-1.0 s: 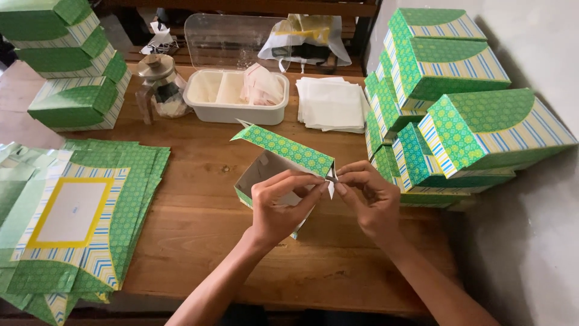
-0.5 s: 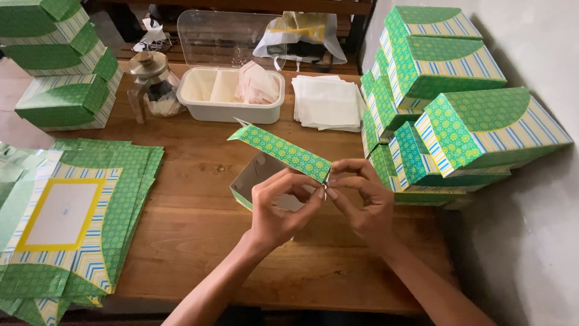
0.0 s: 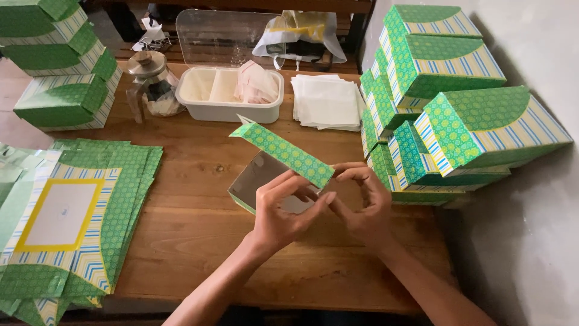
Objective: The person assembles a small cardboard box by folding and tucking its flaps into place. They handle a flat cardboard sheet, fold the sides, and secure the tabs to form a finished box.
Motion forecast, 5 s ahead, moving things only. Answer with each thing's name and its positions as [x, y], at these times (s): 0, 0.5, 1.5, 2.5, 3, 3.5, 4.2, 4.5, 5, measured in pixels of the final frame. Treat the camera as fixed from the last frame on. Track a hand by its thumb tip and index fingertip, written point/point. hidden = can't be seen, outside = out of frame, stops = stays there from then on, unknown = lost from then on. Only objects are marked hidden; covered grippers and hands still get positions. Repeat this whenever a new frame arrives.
green patterned cardboard box: [276, 172] [285, 175] [286, 169] [309, 165] [314, 165] [323, 165] [323, 167] [318, 162] [318, 162]
left hand: [330, 195]/[318, 193] [316, 187]/[303, 175] [267, 166]/[263, 159] [292, 180]/[288, 176] [293, 176]/[289, 175] [294, 175]/[293, 176] [291, 173]/[289, 174] [293, 178]/[290, 176] [291, 176]/[291, 178]
right hand: [326, 192]/[338, 183] [328, 186]/[337, 175] [291, 176]/[287, 182] [302, 174]/[300, 181] [304, 178]/[307, 174] stops

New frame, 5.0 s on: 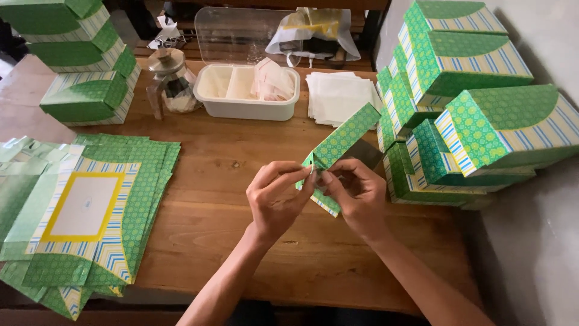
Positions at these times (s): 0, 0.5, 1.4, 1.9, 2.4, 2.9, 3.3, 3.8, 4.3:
green patterned cardboard box: [338, 159] [339, 161] [342, 160] [346, 162] [340, 168] [286, 176] [288, 169] [300, 165] [313, 186]
left hand: [311, 173]/[311, 175] [310, 172]/[310, 176] [312, 175]/[314, 175] [316, 172]/[320, 173] [294, 158]/[295, 159] [234, 140]/[233, 140] [260, 143]/[243, 126] [291, 155]/[278, 125] [289, 165]/[297, 145]
right hand: [324, 174]/[326, 175] [323, 176]/[326, 175] [321, 177]/[326, 174] [322, 175]/[324, 171] [327, 182]/[312, 171] [331, 174]/[327, 148] [331, 161]/[333, 128] [350, 147]/[346, 116] [355, 164]/[367, 179]

